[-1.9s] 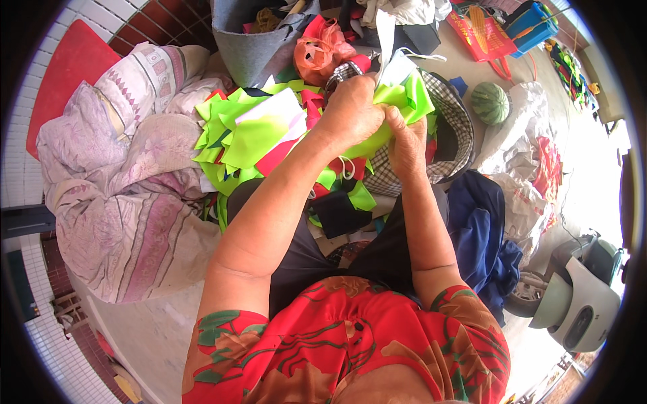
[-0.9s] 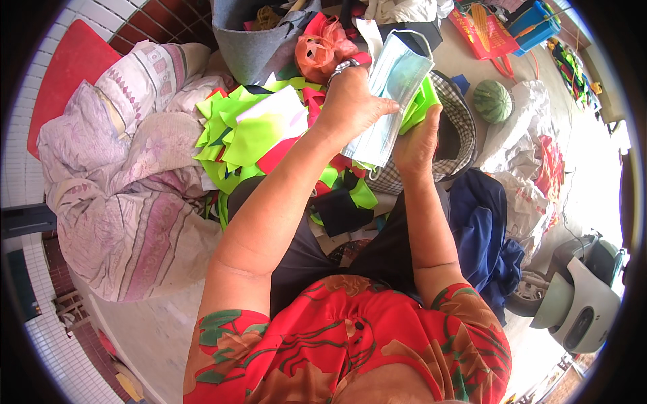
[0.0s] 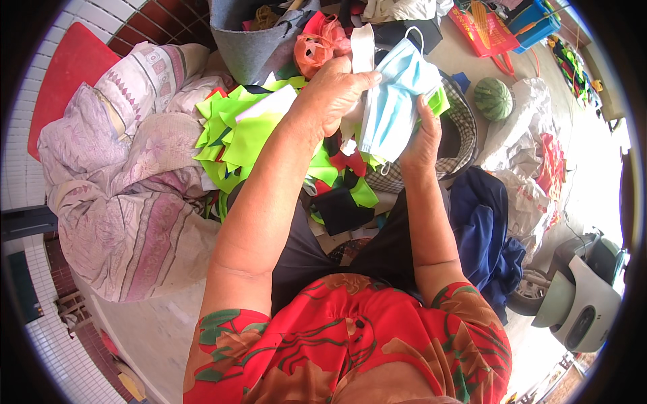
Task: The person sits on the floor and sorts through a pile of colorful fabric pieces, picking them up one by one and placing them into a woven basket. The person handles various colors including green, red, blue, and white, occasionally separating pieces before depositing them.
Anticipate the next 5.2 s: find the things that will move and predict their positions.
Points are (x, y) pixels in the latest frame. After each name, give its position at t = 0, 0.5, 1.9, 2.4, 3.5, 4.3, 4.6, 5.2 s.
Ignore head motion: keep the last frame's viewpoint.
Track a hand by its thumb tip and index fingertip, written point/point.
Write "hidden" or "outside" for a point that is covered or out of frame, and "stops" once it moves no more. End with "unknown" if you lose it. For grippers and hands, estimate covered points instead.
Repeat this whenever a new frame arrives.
light blue face mask: (396, 99) (393, 100) (273, 120) stops
dark green fabric piece: hidden hidden hidden hidden (403, 93) (444, 65) (388, 75) (370, 45)
neon green triangular fabric piece: hidden hidden hidden hidden (404, 116) (410, 97) (379, 122) (425, 110)
left hand: (379, 73)/(382, 69) (405, 91)/(394, 74) (281, 61)/(273, 44) (390, 161)/(388, 145) (388, 161)/(389, 150) (413, 105)/(386, 71) (402, 75)/(388, 74) (330, 14)/(347, 18)
right hand: (424, 96)/(415, 80) (415, 98)/(412, 80) (463, 107)/(461, 104) (424, 123)/(436, 116) (409, 118)/(409, 108) (420, 91)/(422, 80) (381, 100)/(392, 92) (440, 88)/(444, 79)

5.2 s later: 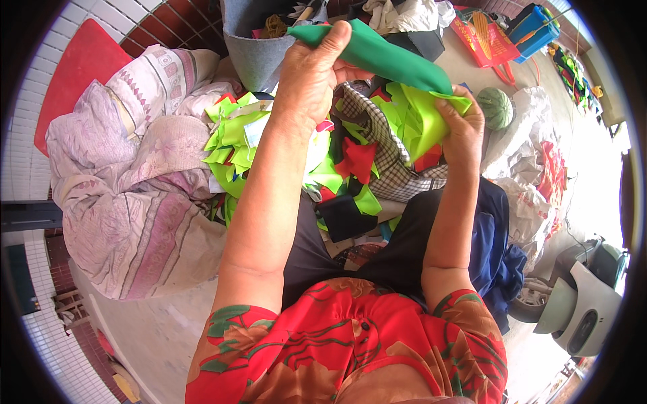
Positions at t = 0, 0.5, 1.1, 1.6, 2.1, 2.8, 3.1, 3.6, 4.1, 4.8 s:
dark green fabric piece: (376, 55) (390, 94) (393, 86) (387, 84) (391, 109) (403, 125) (405, 128) (363, 105) (247, 130) (247, 130)
neon green triangular fabric piece: (427, 116) (455, 135) (428, 131) (437, 119) (440, 117) (416, 94) (417, 90) (412, 90) (267, 140) (267, 140)
left hand: (340, 24)/(355, 29) (393, 67)/(394, 62) (376, 56)/(383, 55) (377, 56)/(384, 53) (396, 81)/(397, 83) (410, 83)/(416, 90) (414, 81)/(416, 93) (363, 50)/(370, 54) (257, 84)/(242, 69) (389, 176)/(392, 159)
right hand: (440, 95)/(445, 87) (481, 116)/(483, 102) (439, 107)/(438, 94) (454, 97)/(451, 86) (466, 98)/(470, 84) (442, 90)/(439, 75) (422, 97)/(410, 84) (466, 93)/(454, 79) (500, 112)/(502, 106) (417, 134)/(432, 123)

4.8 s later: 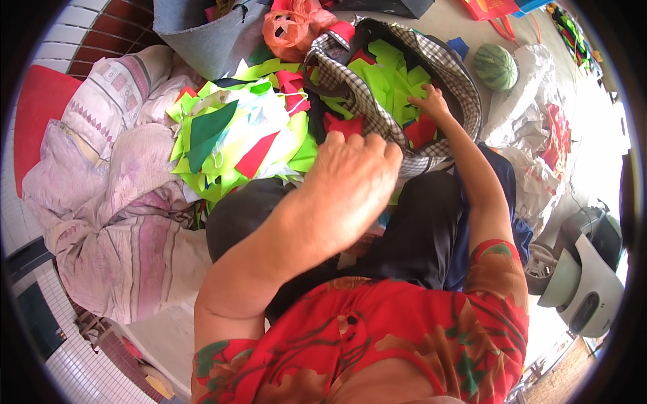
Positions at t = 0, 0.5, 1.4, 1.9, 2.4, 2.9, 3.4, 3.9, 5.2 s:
bunch of neon green fabric scraps: (392, 83) (392, 83) (421, 82) (435, 98) (436, 100) (426, 86) (425, 66) (414, 64) (420, 83)
royal blue fabric piece: hidden hidden hidden (455, 64) (471, 91) (471, 97) (476, 122) (461, 137) (388, 49)
left hand: (376, 182)/(379, 161) (357, 183)/(362, 144) (381, 149)/(375, 129) (392, 122)/(387, 96) (388, 128)/(384, 104) (387, 127)/(384, 103) (432, 136)/(404, 78) (404, 93)/(387, 87) (381, 48)/(388, 36)
right hand: (409, 100)/(426, 85) (376, 92)/(393, 72) (442, 83)/(445, 73) (463, 86)/(445, 70) (461, 74)/(446, 70) (450, 79)/(436, 69) (448, 96)/(435, 63) (405, 114)/(427, 65) (442, 89)/(438, 67)

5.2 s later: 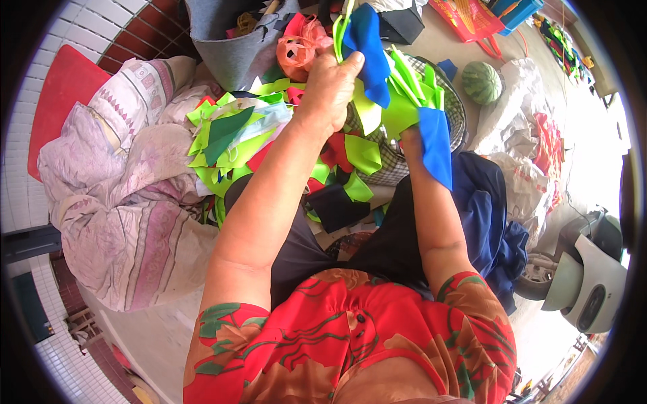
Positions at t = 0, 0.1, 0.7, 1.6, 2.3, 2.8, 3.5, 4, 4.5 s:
bunch of neon green fabric scraps: (406, 93) (407, 94) (403, 82) (361, 116) (383, 93) (390, 91) (380, 106) (369, 88) (367, 81)
royal blue fabric piece: (368, 53) (366, 52) (364, 59) (368, 81) (251, 96) (229, 115) (244, 135) stops
blue fabric piece: (436, 144) (438, 146) (402, 133) hidden hidden hidden hidden hidden hidden
left hand: (365, 55)/(371, 48) (361, 51)/(365, 42) (362, 54)/(364, 60) (362, 61)/(356, 73) (249, 71)/(238, 77) (217, 96)/(204, 99) (362, 120)/(357, 84) (332, 78)/(337, 65) (338, 50)/(339, 42)
right hand: (422, 92)/(420, 77) (422, 85)/(410, 68) (417, 82)/(424, 75) (389, 83)/(389, 82) (403, 81)/(400, 64) (417, 77)/(401, 66) (378, 95)/(364, 83) (401, 82)/(393, 75) (410, 80)/(400, 85)

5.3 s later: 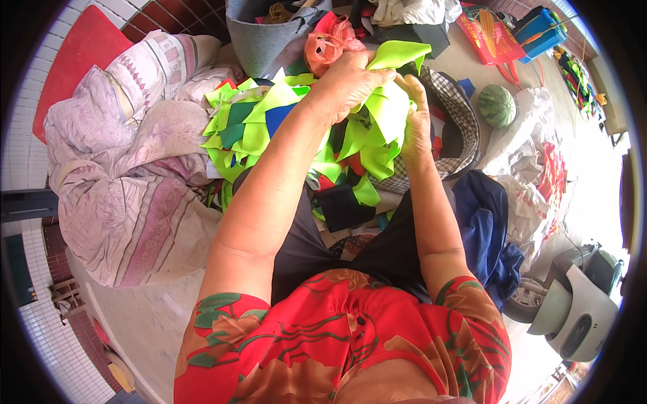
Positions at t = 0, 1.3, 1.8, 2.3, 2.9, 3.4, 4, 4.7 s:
bunch of neon green fabric scraps: (388, 106) (391, 104) (392, 109) (389, 120) (398, 107) (386, 108) (344, 60) hidden
left hand: (395, 72)/(397, 67) (387, 77)/(371, 87) (380, 93)/(374, 86) (391, 100)/(390, 90) (275, 74)/(258, 59) (380, 103)/(367, 87) (325, 37)/(324, 32) (316, 52)/(302, 30)
right hand: (402, 102)/(406, 78) (411, 96)/(395, 85) (426, 98)/(393, 86) (406, 104)/(394, 86) (420, 89)/(407, 82) (402, 99)/(396, 80) (392, 99)/(396, 83) (437, 97)/(443, 93)

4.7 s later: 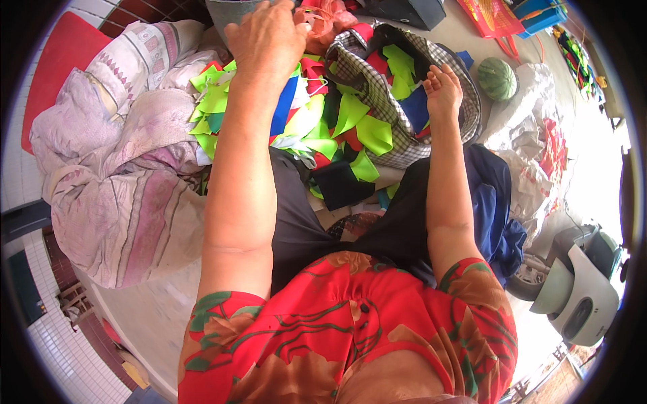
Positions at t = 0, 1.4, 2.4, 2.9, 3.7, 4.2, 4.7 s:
blue fabric piece: (414, 109) (414, 109) hidden hidden hidden (390, 57) (398, 83)
orange fabric piece: hidden hidden (450, 68) (441, 75) (417, 68) (358, 9) (376, 61)
red and gray fabric scraps: hidden hidden (434, 73) (404, 60) (388, 57) (341, 28) (358, 66)
crumpled white fabric scrap: hidden hidden (441, 90) (435, 109) (416, 110) (428, 88) (450, 96)
neon green fabric strip: hidden hidden (460, 85) (461, 81) (444, 77) (383, 89) (402, 118)
left hand: (303, 23)/(287, 2) (353, 75)/(349, 48) (375, 74)/(363, 55) (404, 72)/(381, 33) (404, 51)/(376, 50) (351, 7)/(340, 8) (365, 59)/(382, 27)
right hand: (436, 68)/(442, 65) (394, 123)/(391, 117) (452, 81)/(458, 68) (460, 90)/(449, 55) (437, 89)/(417, 55) (448, 77)/(424, 56) (418, 62)/(391, 56)

